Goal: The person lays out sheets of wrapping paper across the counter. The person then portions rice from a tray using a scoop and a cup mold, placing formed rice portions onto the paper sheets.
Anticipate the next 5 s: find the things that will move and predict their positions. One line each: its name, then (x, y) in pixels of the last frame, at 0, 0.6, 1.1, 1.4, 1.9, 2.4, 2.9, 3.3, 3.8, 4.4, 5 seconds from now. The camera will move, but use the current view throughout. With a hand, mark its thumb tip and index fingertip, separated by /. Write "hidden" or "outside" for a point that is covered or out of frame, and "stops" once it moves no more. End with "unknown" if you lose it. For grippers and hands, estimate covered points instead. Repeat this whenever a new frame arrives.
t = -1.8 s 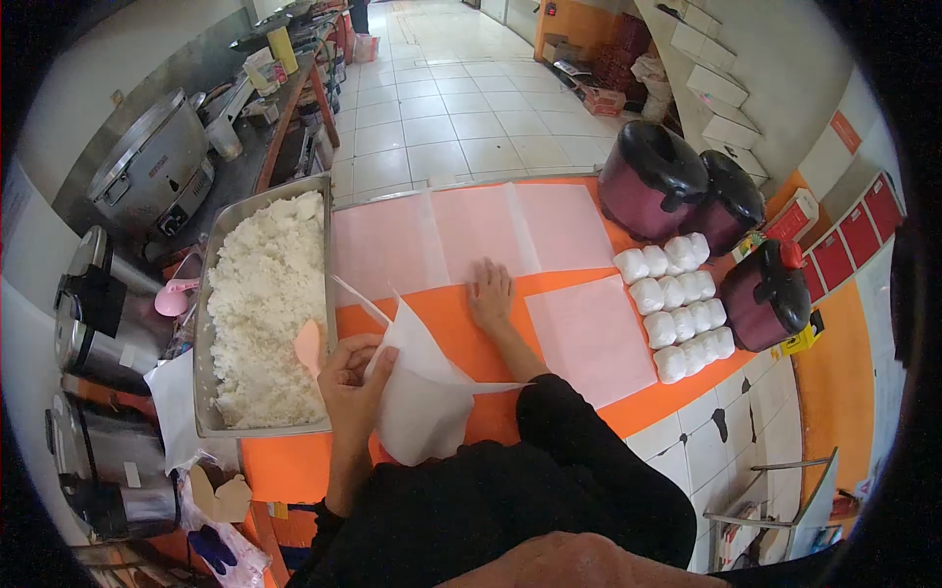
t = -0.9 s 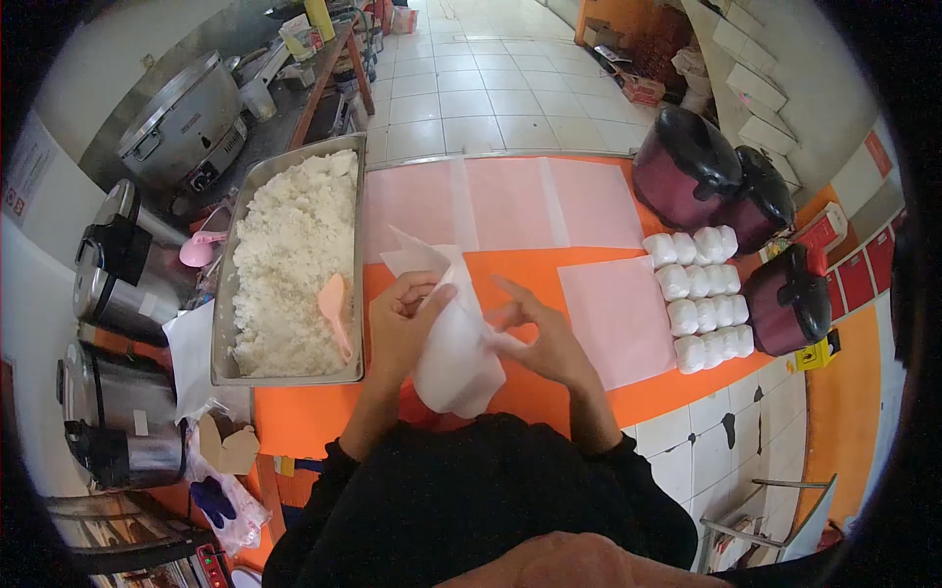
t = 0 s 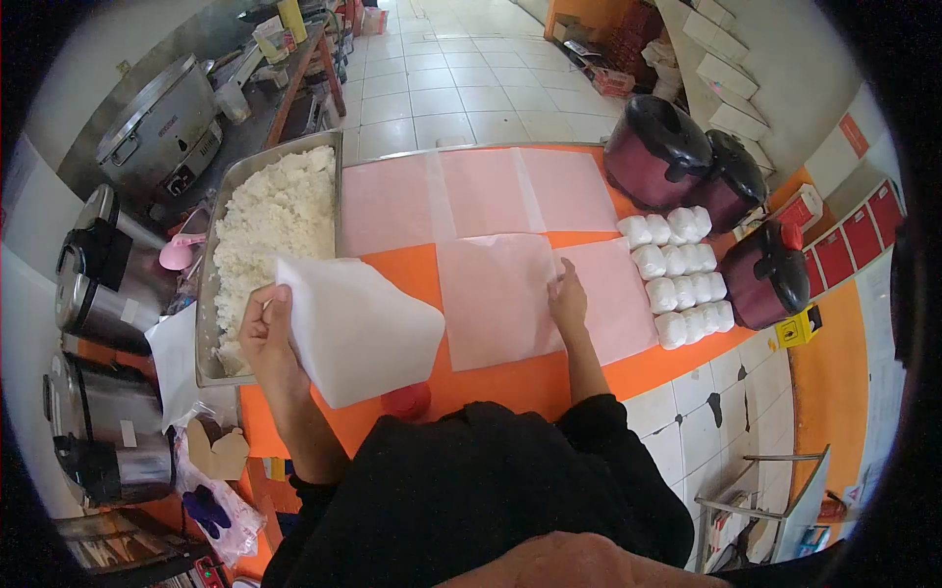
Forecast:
stack of white wrapping paper: (358, 326) (429, 318) (422, 324) (497, 282) (629, 282) (624, 286) (623, 285) (606, 276) (276, 334) (162, 374) (162, 374)
translucent wrapping paper sheet: hidden hidden hidden (354, 307) (406, 304) (413, 300) (416, 301) (410, 294) stops
red cup mold: (406, 398) (406, 398) (406, 398) (406, 398) (406, 398) (406, 398) (406, 398) (406, 398) (406, 398) (365, 401) (170, 337)
left hand: (280, 292)/(285, 288) (391, 276)/(391, 273) (414, 307)/(423, 297) (300, 301)/(314, 295) (467, 324)/(460, 308) (442, 315)/(409, 282) (444, 309)/(400, 288) (481, 322)/(436, 279) (251, 375)/(174, 382) (156, 382)/(126, 370) (174, 337)/(149, 335)
right hand: (551, 285)/(564, 263) (486, 280)/(488, 259) (436, 318)/(440, 294) (566, 234)/(559, 237) (690, 274)/(686, 262) (684, 265)/(677, 256) (681, 260)/(675, 252) (653, 247)/(645, 238) (480, 331)/(471, 283) (355, 441)/(336, 375) (316, 311)/(315, 284)

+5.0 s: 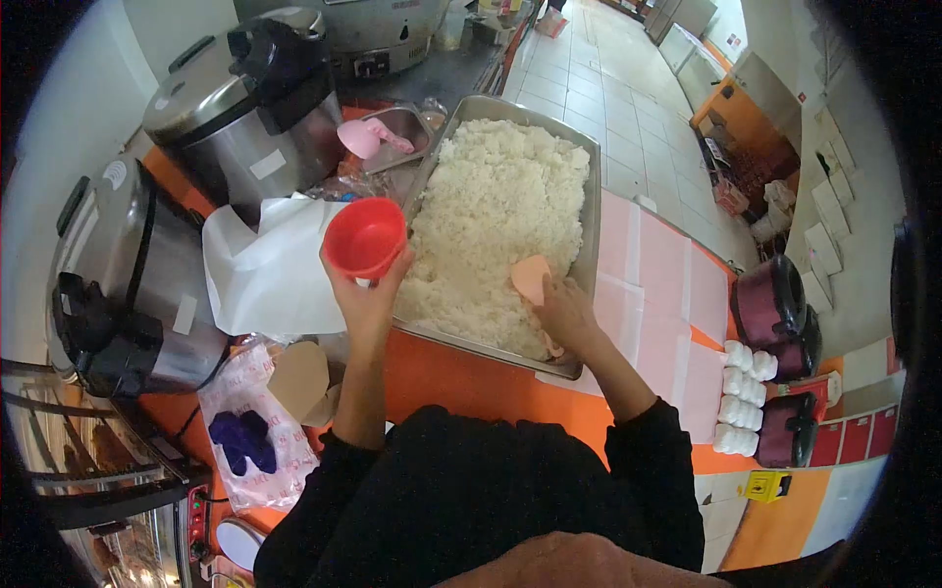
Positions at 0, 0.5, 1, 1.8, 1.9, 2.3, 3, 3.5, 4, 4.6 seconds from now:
red cup mold: (365, 240) (403, 246) stops
peach rice paddle: (533, 282) (491, 334) (478, 321) (481, 218) (477, 226) (533, 189) (522, 172) (522, 249) (525, 254) (506, 253)
left hand: (411, 254)/(347, 224) (436, 256)/(375, 226) stops
right hand: (539, 302)/(550, 276) (530, 337)/(525, 324) (511, 330)/(516, 314) (502, 224)/(495, 198) (498, 236)/(487, 209) (559, 201)/(541, 179) (551, 185)/(529, 161) (562, 249)/(534, 224) (541, 264)/(533, 241) (540, 262)/(506, 239)

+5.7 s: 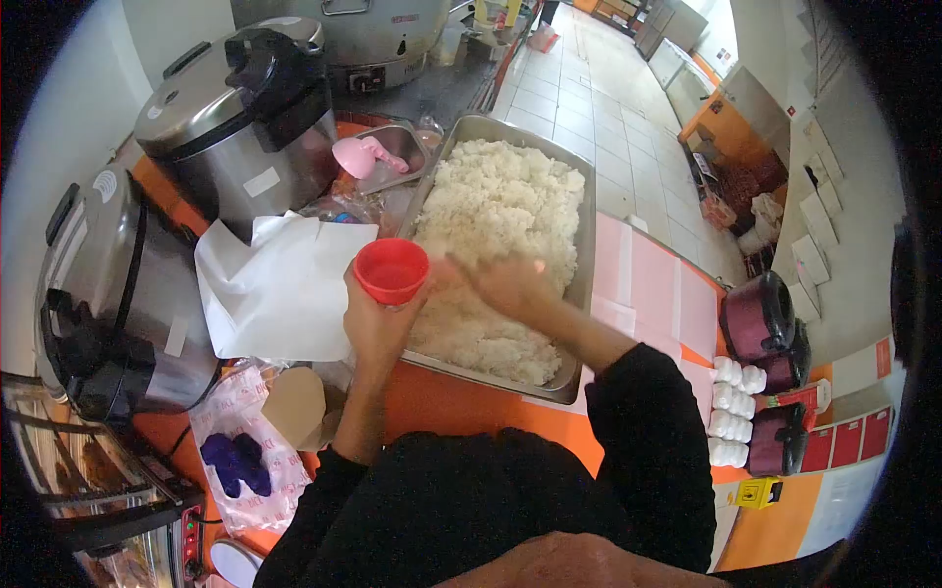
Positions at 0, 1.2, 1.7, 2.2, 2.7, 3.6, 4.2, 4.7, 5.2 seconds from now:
peach rice paddle: (449, 270) (458, 256) (464, 314) (506, 299) (527, 278) (518, 292) (545, 375) (514, 336) (530, 356)
right hand: (480, 277)/(456, 250) (486, 265)/(462, 241) (486, 329)/(470, 302) (518, 310)/(510, 285) (533, 289)/(533, 275) (529, 298)/(532, 287) (551, 384)/(570, 369) (521, 333)/(549, 346) (539, 362)/(552, 350)

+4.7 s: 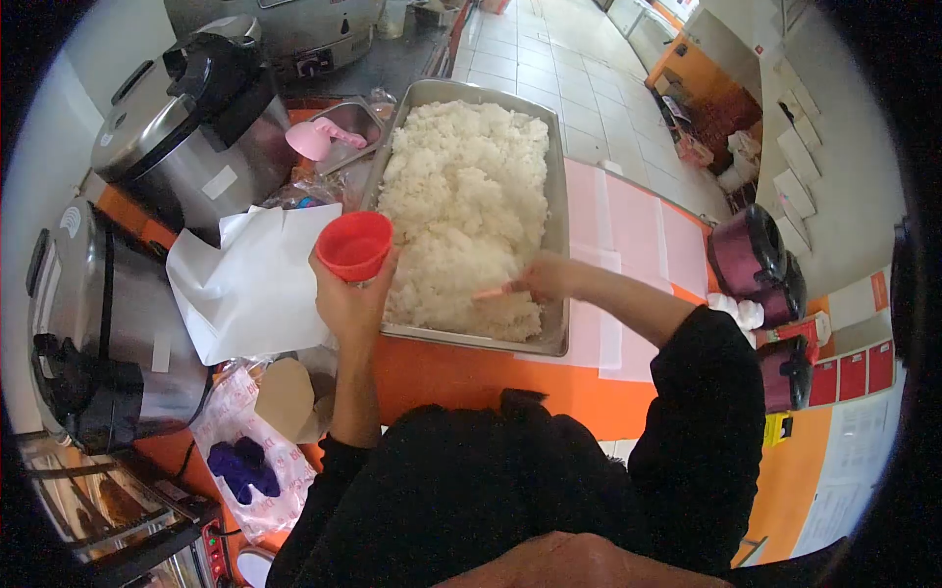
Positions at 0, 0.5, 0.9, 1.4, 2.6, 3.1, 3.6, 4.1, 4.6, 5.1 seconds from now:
red cup mold: (355, 245) (353, 245) (358, 244) (352, 245) (376, 246) (373, 249) (368, 250) (358, 254) (319, 257) (316, 256)
peach rice paddle: (493, 293) (514, 312) (486, 291) (536, 252) (478, 222) (479, 238) (472, 199) (460, 163) (456, 316) (399, 270)
left hand: (394, 251)/(330, 235) (395, 251)/(333, 235) (396, 251)/(336, 234) (391, 249)/(328, 235) (411, 259)/(347, 220) (410, 263)/(345, 222) (403, 261)/(336, 226) (395, 258)/(328, 231) (358, 254)/(290, 247) (354, 254)/(292, 246)
right hand: (500, 289)/(531, 299) (524, 317)/(536, 303) (493, 284)/(513, 291) (549, 271)/(554, 244) (507, 255)/(487, 217) (522, 258)/(494, 223) (502, 223)/(479, 188) (488, 181)/(471, 149) (455, 318)/(477, 311) (407, 263)/(437, 283)

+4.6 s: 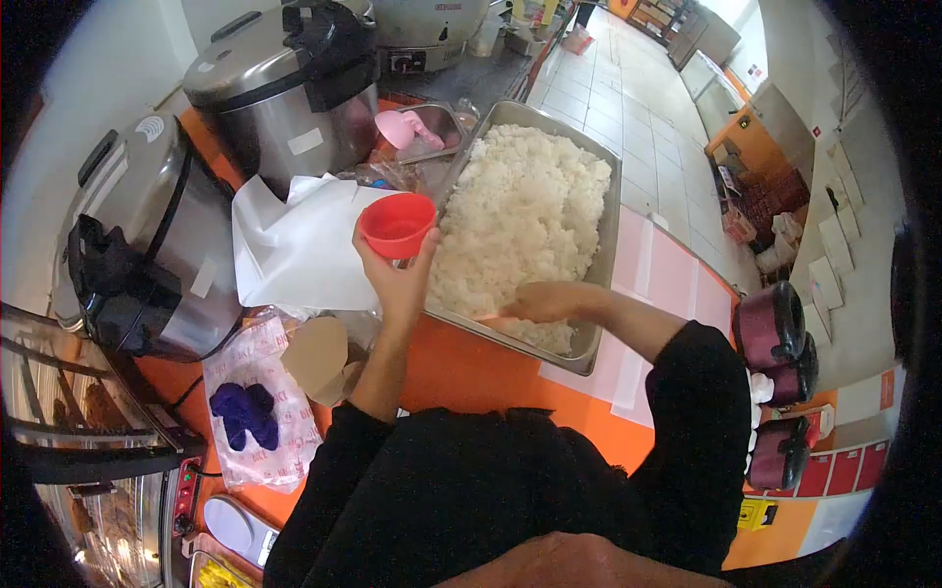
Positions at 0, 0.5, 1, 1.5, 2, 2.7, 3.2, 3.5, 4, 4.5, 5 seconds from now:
red cup mold: (397, 226) (392, 226) (404, 224) (442, 234) (508, 274) (496, 250) (508, 263) (512, 260) (519, 271) (520, 269) (600, 288)
peach rice paddle: (500, 316) (459, 262) (520, 209) (538, 269) (526, 273) (548, 248) (531, 264) (546, 251) (542, 252) (534, 267) (637, 269)
molded rice portion: hidden hidden hidden hidden hidden hidden hidden (520, 250) (531, 276) (562, 281) (596, 286)
left hand: (435, 233)/(371, 211) (428, 234)/(371, 213) (442, 234)/(382, 208) (462, 256)/(423, 200) (521, 302)/(499, 256) (514, 260)/(489, 229) (522, 286)/(499, 230) (526, 284)/(497, 228) (533, 299)/(501, 239) (538, 297)/(503, 225) (583, 324)/(567, 232)
right hand: (501, 316)/(519, 318) (468, 257)/(490, 282) (538, 215)/(548, 205) (559, 265)/(571, 266) (543, 300)/(545, 272) (563, 281)/(571, 249) (556, 292)/(540, 275) (567, 270)/(548, 264) (568, 272)/(555, 259) (561, 287)/(546, 273) (635, 297)/(602, 296)

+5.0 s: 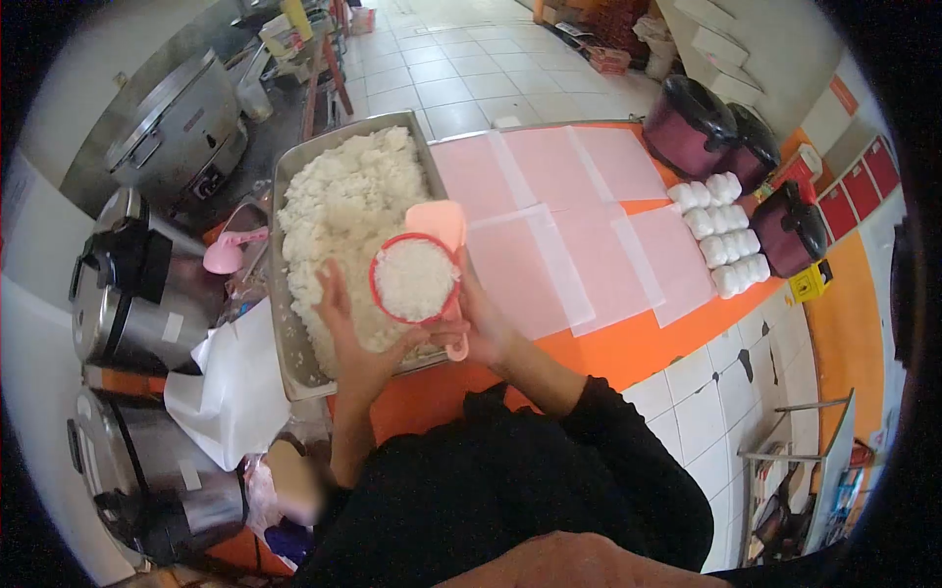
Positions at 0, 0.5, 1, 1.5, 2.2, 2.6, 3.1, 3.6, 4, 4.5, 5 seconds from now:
red cup mold: (414, 278) (481, 155) (424, 148) (288, 309) (356, 327) (356, 314) (338, 316) (354, 315) (343, 307) (350, 315) (390, 279)
peach rice paddle: (439, 228) (488, 132) (433, 108) (373, 214) (415, 283) (366, 302) (346, 300) (342, 280) (357, 284) (354, 304) (420, 316)
molded rice portion: (414, 276) (440, 227) (457, 195) (468, 175) stops
molded rice portion: hidden hidden hidden hidden hidden hidden hidden (364, 310) (345, 302) (366, 290) (390, 277)
left hand: (422, 324)/(330, 269) (353, 317)/(298, 295) (375, 300)/(321, 266) (322, 323)/(255, 296) (380, 347)/(347, 310) (381, 329)/(333, 295) (365, 331)/(317, 295) (384, 337)/(332, 290) (374, 327)/(321, 290) (378, 329)/(333, 295) (409, 321)/(348, 262)
right hand: (463, 252)/(420, 284) (471, 151)/(486, 142) (436, 132)/(430, 145) (396, 219)/(392, 202) (439, 288)/(438, 278) (401, 324)/(392, 284) (378, 314)/(365, 298) (374, 285)/(361, 272) (385, 300)/(370, 290) (386, 320)/(378, 308) (435, 267)/(385, 304)

